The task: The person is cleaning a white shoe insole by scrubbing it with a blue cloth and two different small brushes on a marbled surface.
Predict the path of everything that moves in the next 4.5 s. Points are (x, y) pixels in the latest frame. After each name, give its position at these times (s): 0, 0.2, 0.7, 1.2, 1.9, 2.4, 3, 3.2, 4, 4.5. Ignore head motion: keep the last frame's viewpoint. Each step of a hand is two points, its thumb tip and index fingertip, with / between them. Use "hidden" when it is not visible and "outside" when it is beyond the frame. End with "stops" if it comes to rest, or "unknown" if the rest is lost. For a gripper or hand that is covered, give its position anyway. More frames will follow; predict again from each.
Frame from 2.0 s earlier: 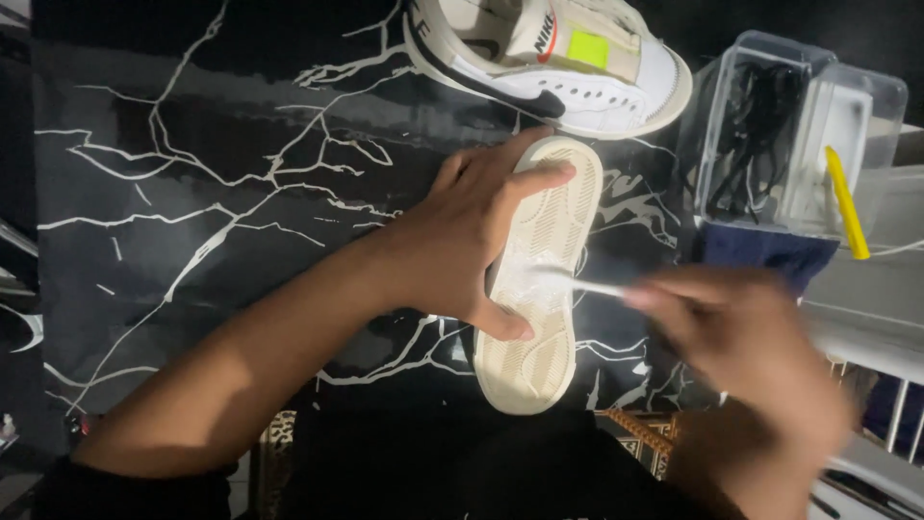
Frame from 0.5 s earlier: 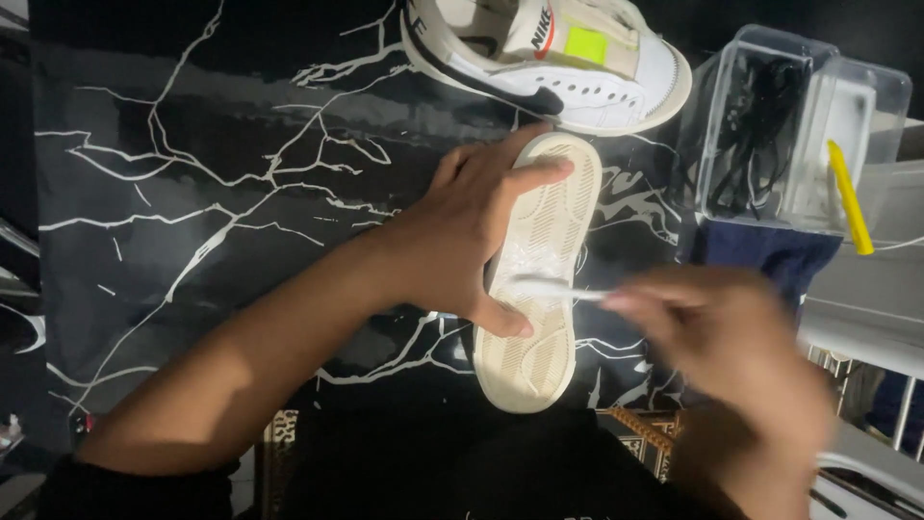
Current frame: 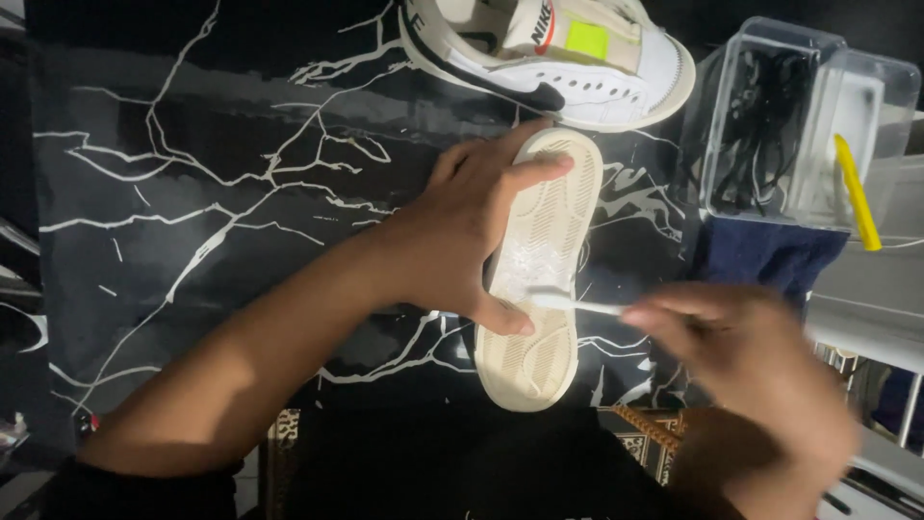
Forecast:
white and teal toothbrush: (589, 306) (563, 304) (576, 299) (590, 285) (587, 256) (607, 280) (596, 308) (573, 300) (740, 237) (826, 205)
left hand: (523, 340)/(560, 158) (520, 338)/(560, 157) (521, 336)/(562, 159) (521, 337)/(560, 159) (524, 339)/(559, 157) (521, 341)/(560, 158) (519, 338)/(558, 156) (517, 340)/(557, 157) (523, 333)/(551, 148) (522, 334)/(542, 149)
right hand: (637, 327)/(625, 314) (600, 327)/(590, 317) (612, 316)/(602, 310) (637, 313)/(625, 299) (631, 279)/(619, 272) (650, 300)/(643, 292) (642, 326)/(632, 323) (612, 321)/(599, 314) (856, 234)/(863, 228) (831, 162)/(847, 174)

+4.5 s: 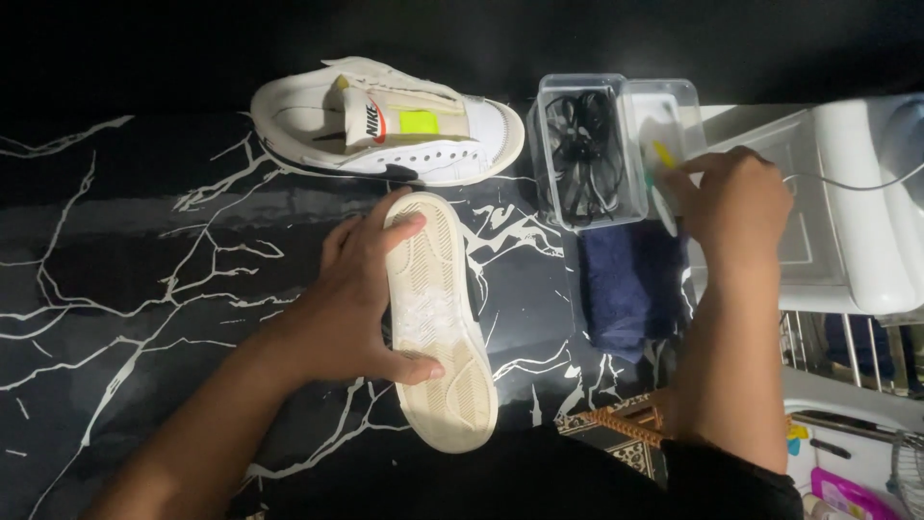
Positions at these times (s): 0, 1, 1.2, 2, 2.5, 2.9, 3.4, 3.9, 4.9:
small yellow brush: (666, 156) (710, 157) (715, 155) (732, 166) (534, 269) (443, 304) (468, 303) (462, 304) (471, 321)
left hand: (436, 381)/(411, 217) (437, 381)/(411, 217) (436, 380)/(408, 217) (488, 367)/(407, 236) (462, 338)/(390, 218) (458, 359)/(428, 222) (452, 353)/(421, 233) stops
right hand: (660, 166)/(678, 172) (741, 189)/(727, 182) (736, 198)/(738, 184) (759, 190)/(743, 182) (568, 285)/(559, 283) (460, 305)/(483, 302) (499, 309)/(552, 344) (492, 304)/(537, 332) (508, 325)/(572, 359)

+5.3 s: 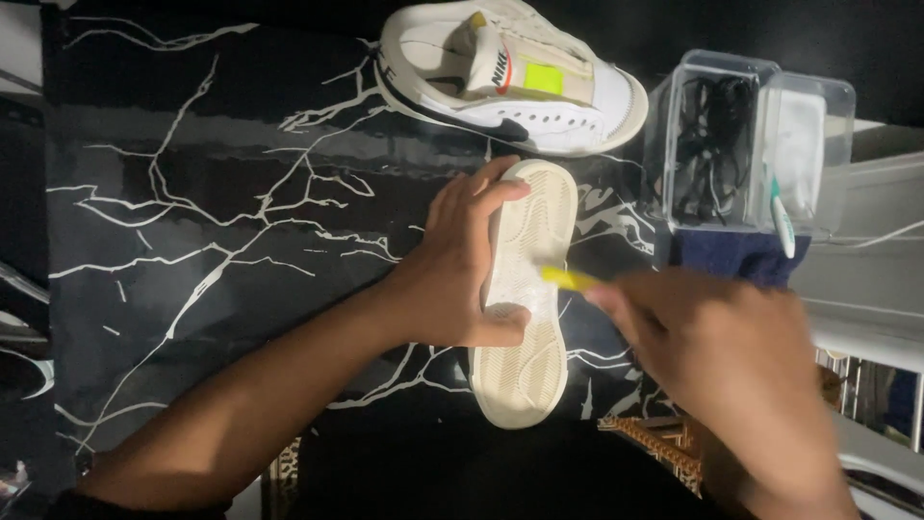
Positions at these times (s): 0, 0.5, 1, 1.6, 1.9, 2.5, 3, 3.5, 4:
small yellow brush: (579, 282) (565, 279) (575, 279) (577, 279) (574, 274) (580, 276) (583, 262) (605, 220) (601, 228)
right hand: (594, 296)/(645, 344) (575, 300)/(635, 338) (590, 293)/(645, 341) (593, 295)/(647, 339) (585, 287)/(643, 337) (595, 289)/(646, 337) (599, 279)/(634, 322) (622, 239)/(664, 289) (618, 249)/(655, 284)

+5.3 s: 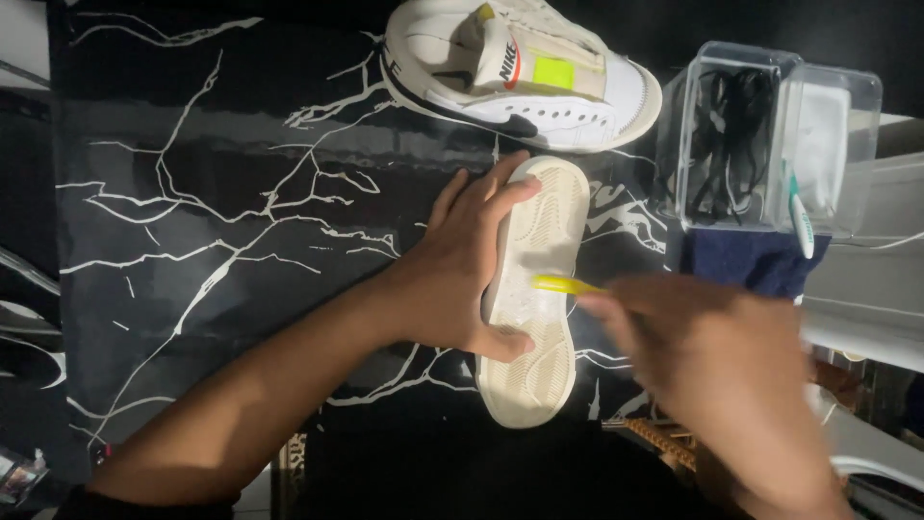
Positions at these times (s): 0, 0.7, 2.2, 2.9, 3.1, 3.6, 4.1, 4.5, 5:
small yellow brush: (572, 287) (566, 298) (535, 310) (544, 313) (539, 308) (548, 327) (582, 321) (574, 292) (579, 298)
right hand: (589, 298)/(613, 328) (587, 314)/(634, 360) (545, 329)/(581, 336) (556, 338)/(583, 334) (549, 323)/(599, 351) (556, 348)/(596, 354) (594, 339)/(645, 377) (591, 311)/(646, 356) (591, 324)/(639, 356)

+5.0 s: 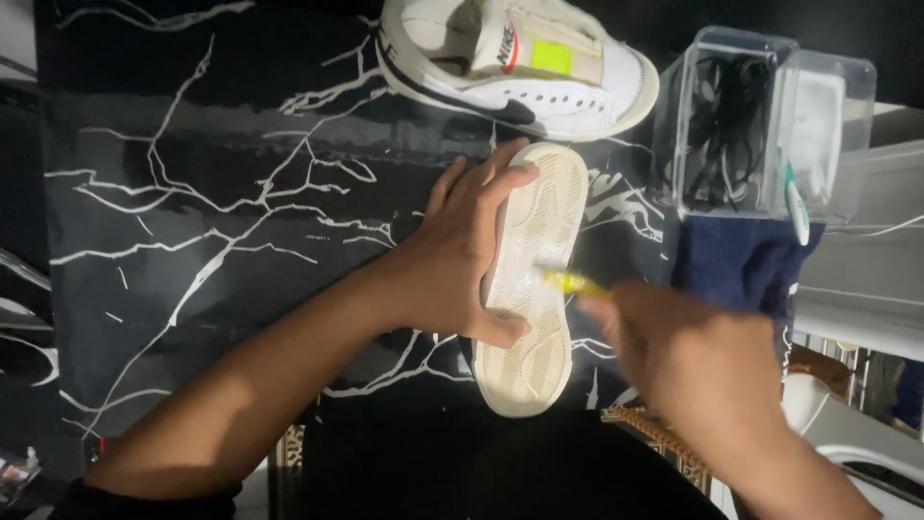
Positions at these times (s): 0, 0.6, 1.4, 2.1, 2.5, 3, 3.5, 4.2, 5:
small yellow brush: (577, 285) (598, 294) (572, 281) (559, 273) (565, 286) (576, 289) (558, 318) (584, 318) (595, 298)
left hand: (523, 339)/(533, 177) (568, 347)/(544, 189) (487, 204)/(489, 154) (488, 210)/(492, 165) (488, 210)/(498, 169) (488, 210)/(496, 164) (487, 212)/(494, 161) (492, 212)/(499, 166) (494, 211)/(502, 163)
right hand: (590, 310)/(638, 342) (542, 350)/(587, 337) (584, 310)/(599, 298) (579, 297)/(579, 281) (593, 317)/(585, 296) (596, 313)/(598, 302) (571, 345)/(583, 324) (594, 347)/(593, 328) (609, 318)/(611, 317)

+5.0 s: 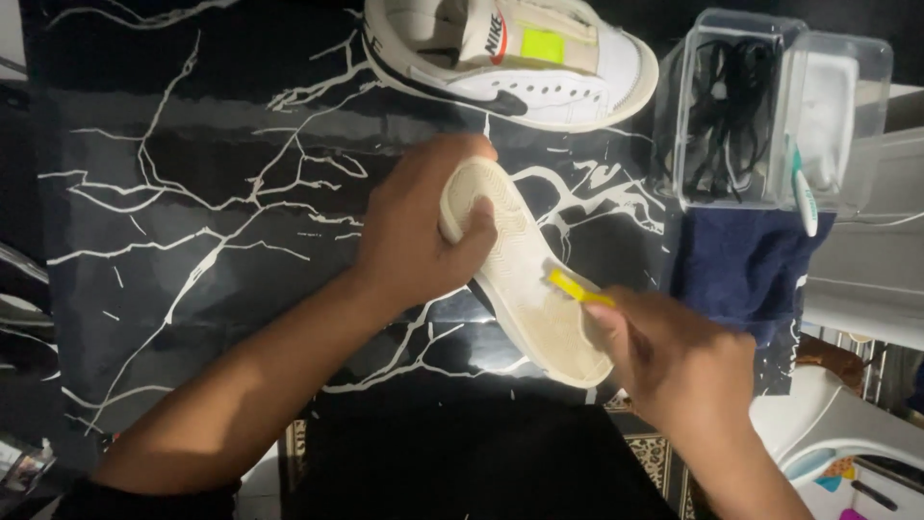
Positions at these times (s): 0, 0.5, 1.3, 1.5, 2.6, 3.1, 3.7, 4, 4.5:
small yellow brush: (583, 293) (575, 275) (581, 274) (850, 198) (834, 187) stops
dark blue cloth: (744, 273) (744, 273) (744, 273) (744, 273) (722, 298) (623, 325) (536, 321) (555, 311) (537, 339)
left hand: (481, 205)/(488, 156) (483, 206)/(488, 157) (482, 210)/(488, 158) (503, 222)/(444, 128) (504, 200)/(526, 140) (505, 182)/(532, 136) stops
right hand: (600, 314)/(605, 311) (586, 297)/(608, 317) (591, 296)/(584, 285) (837, 269)/(866, 233) (714, 306)/(754, 281) (623, 327)/(670, 262) (535, 355)/(527, 322) (552, 332)/(540, 282) (529, 374)/(499, 341)

